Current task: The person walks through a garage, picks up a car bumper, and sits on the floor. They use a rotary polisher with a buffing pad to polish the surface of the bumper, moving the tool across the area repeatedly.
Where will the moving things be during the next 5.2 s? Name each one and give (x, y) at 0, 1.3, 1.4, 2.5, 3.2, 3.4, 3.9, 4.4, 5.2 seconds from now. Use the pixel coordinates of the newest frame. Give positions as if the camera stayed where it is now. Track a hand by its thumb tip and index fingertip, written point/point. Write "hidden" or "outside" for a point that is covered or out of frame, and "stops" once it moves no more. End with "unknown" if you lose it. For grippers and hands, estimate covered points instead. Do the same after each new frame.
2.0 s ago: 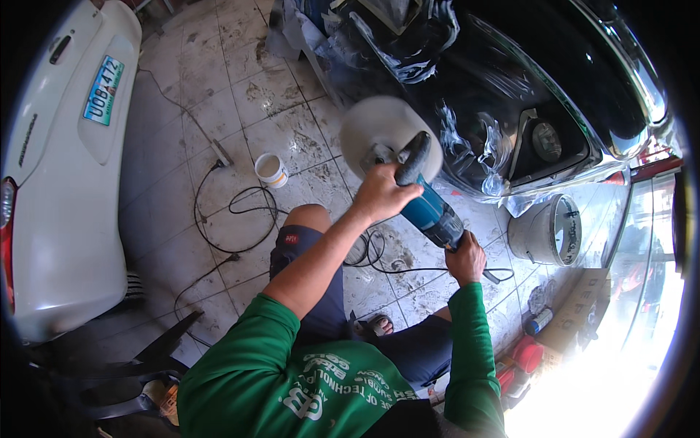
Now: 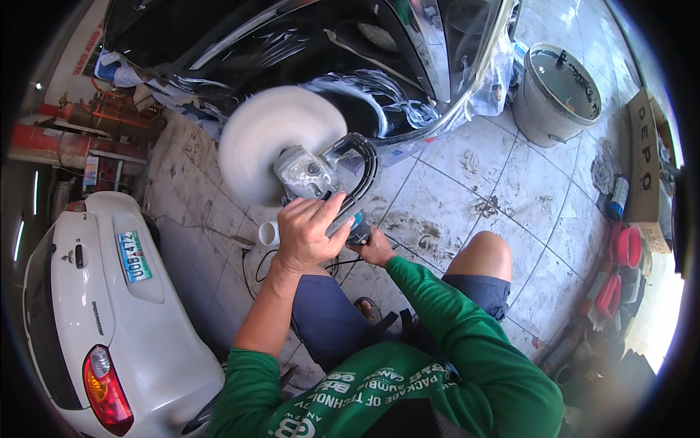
teal rotary polisher with white buffing pad: (306, 175) (376, 143) (371, 145) (372, 131) (340, 144) (376, 142) (319, 175) (335, 173) (320, 160)
left hand: (353, 219)/(349, 192) (445, 182)/(433, 171) (433, 184)/(419, 173) (441, 171)/(421, 173) (389, 185)/(372, 179) (440, 189)/(427, 184) (394, 207)/(384, 203) (402, 217)/(394, 209) (392, 201)/(387, 191)
right hand: (346, 247)/(350, 228) (380, 255)/(385, 253) (381, 256)/(386, 252) (381, 248)/(385, 246) (371, 250)/(376, 242) (368, 258)/(373, 252) (327, 280)/(326, 263) (323, 279)/(320, 262) (326, 266)/(327, 242)

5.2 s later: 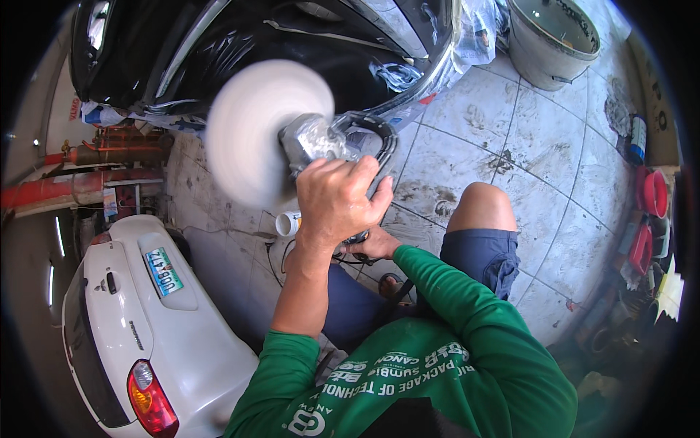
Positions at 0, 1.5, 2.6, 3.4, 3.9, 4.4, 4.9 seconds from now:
teal rotary polisher with white buffing pad: (311, 149) (398, 118) (423, 126) (372, 143) (345, 145) (334, 138) (374, 130)
left hand: (384, 179)/(374, 170) (469, 139)/(444, 147) (470, 129)/(455, 134) (448, 159)/(427, 164) (431, 169)/(413, 169) (412, 162)/(394, 161) (441, 159)/(419, 162)
right hand: (341, 253)/(340, 228) (425, 245)/(430, 238) (476, 228)/(481, 223) (415, 239)/(414, 230) (382, 259)/(371, 247) (381, 251)/(375, 244) (397, 254)/(396, 248)

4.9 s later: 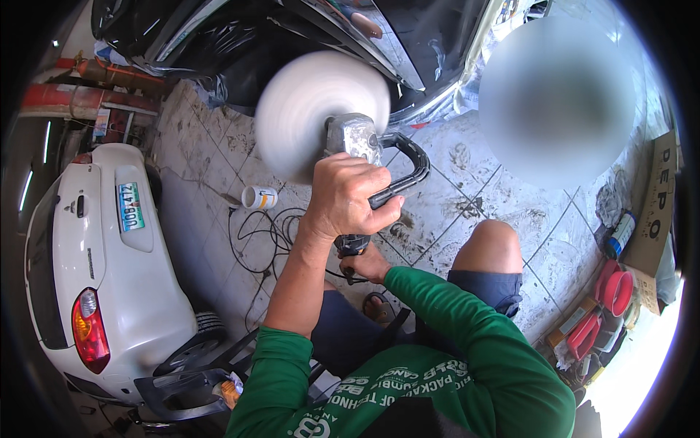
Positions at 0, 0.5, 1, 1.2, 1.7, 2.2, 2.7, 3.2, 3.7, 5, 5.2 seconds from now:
teal rotary polisher with white buffing pad: (350, 142) (305, 127) (308, 122) (311, 119) (344, 135) (356, 148) (302, 135) (275, 137) (296, 125) (352, 138) (331, 156)
left hand: (393, 195)/(370, 191) (353, 160)/(333, 157) (356, 158)/(340, 152) (359, 155)/(341, 149) (404, 176)/(381, 178) (400, 199)/(377, 197) (328, 177)/(314, 169) (291, 166)/(280, 162) (302, 171)/(291, 166) (399, 186)/(378, 184) (375, 195)/(358, 194)
right hand: (339, 259)/(341, 253) (341, 249)/(348, 238) (348, 245)/(355, 240) (348, 242)/(355, 237) (359, 253)/(363, 244) (349, 247)/(355, 236) (349, 240)/(356, 234) (348, 235)/(355, 228) (365, 222)/(373, 216) (365, 240)/(369, 231) (356, 255)/(360, 247)

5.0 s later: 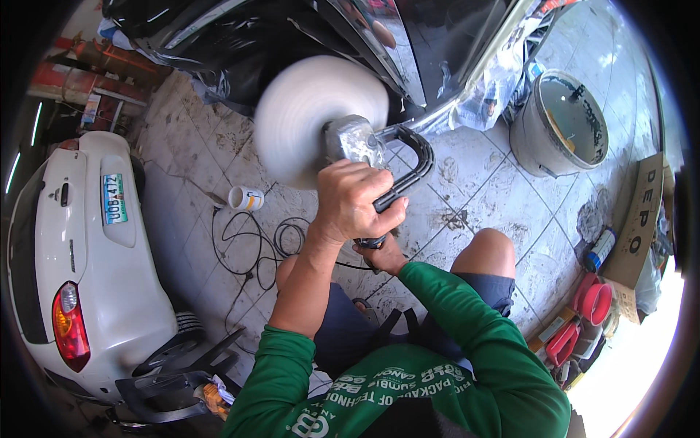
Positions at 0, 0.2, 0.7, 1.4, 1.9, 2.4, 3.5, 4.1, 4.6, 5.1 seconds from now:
teal rotary polisher with white buffing pad: (351, 146) (328, 161) (362, 184) (396, 188) (389, 189) (461, 172) (429, 161) (426, 141) (442, 126) (435, 131)
left hand: (399, 197)/(379, 193) (374, 204)/(357, 201) (379, 227)/(362, 223) (415, 231)/(400, 223) (417, 213)/(405, 212) (501, 194)/(486, 189) (489, 191)/(476, 187) (507, 183)/(493, 181) (526, 171)/(518, 169) (520, 180)/(517, 171)
right hand: (354, 247)/(357, 237) (343, 261)/(347, 253) (376, 273)/(382, 268) (390, 281)/(394, 280) (406, 282)/(410, 280) (441, 273)/(443, 276) (396, 280)/(392, 273) (388, 269)/(387, 265) (404, 257)/(407, 256) (403, 257)/(404, 249)

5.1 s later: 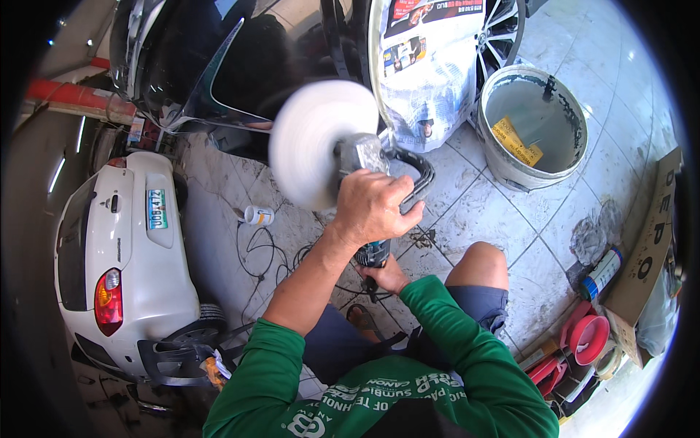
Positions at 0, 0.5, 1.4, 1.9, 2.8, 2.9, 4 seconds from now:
teal rotary polisher with white buffing pad: (359, 162) (305, 148) (325, 137) (321, 38) (304, 159) (316, 164) (352, 101)
left hand: (417, 202)/(403, 195) (360, 210)/(343, 203) (375, 196)/(353, 195) (414, 70)/(371, 54) (353, 229)/(333, 225) (364, 228)/(345, 223) (443, 153)/(422, 142)
right hand: (354, 269)/(359, 263) (330, 246)/(332, 228) (353, 245)/(357, 234) (368, 196)/(378, 192) (305, 256)/(305, 233) (311, 259)/(312, 238) (345, 237)/(350, 231)

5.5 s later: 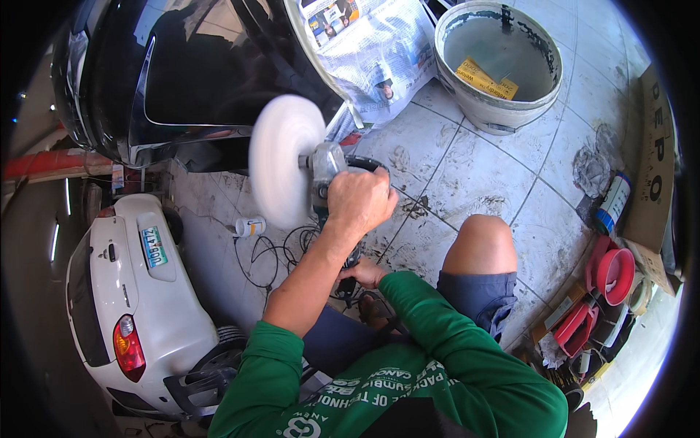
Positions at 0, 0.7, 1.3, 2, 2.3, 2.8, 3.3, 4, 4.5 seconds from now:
teal rotary polisher with white buffing pad: (324, 171) (339, 206) (371, 176) (368, 169) (356, 177) (341, 182) (348, 179) (345, 199) (379, 162)
left hand: (395, 190)/(379, 184) (381, 201)/(366, 202) (403, 182)/(389, 183) (394, 177)/(381, 178) (372, 196)/(359, 198) (353, 202)/(344, 204) (361, 197)/(353, 199) (360, 199)/(353, 202) (424, 171)/(407, 170)
right hand: (333, 275)/(332, 264) (372, 286)/(377, 283) (399, 269)/(405, 273) (414, 260)/(421, 260) (417, 266)/(426, 261) (410, 263)/(422, 258) (422, 257)/(433, 253) (411, 267)/(421, 262) (406, 263)/(409, 262)

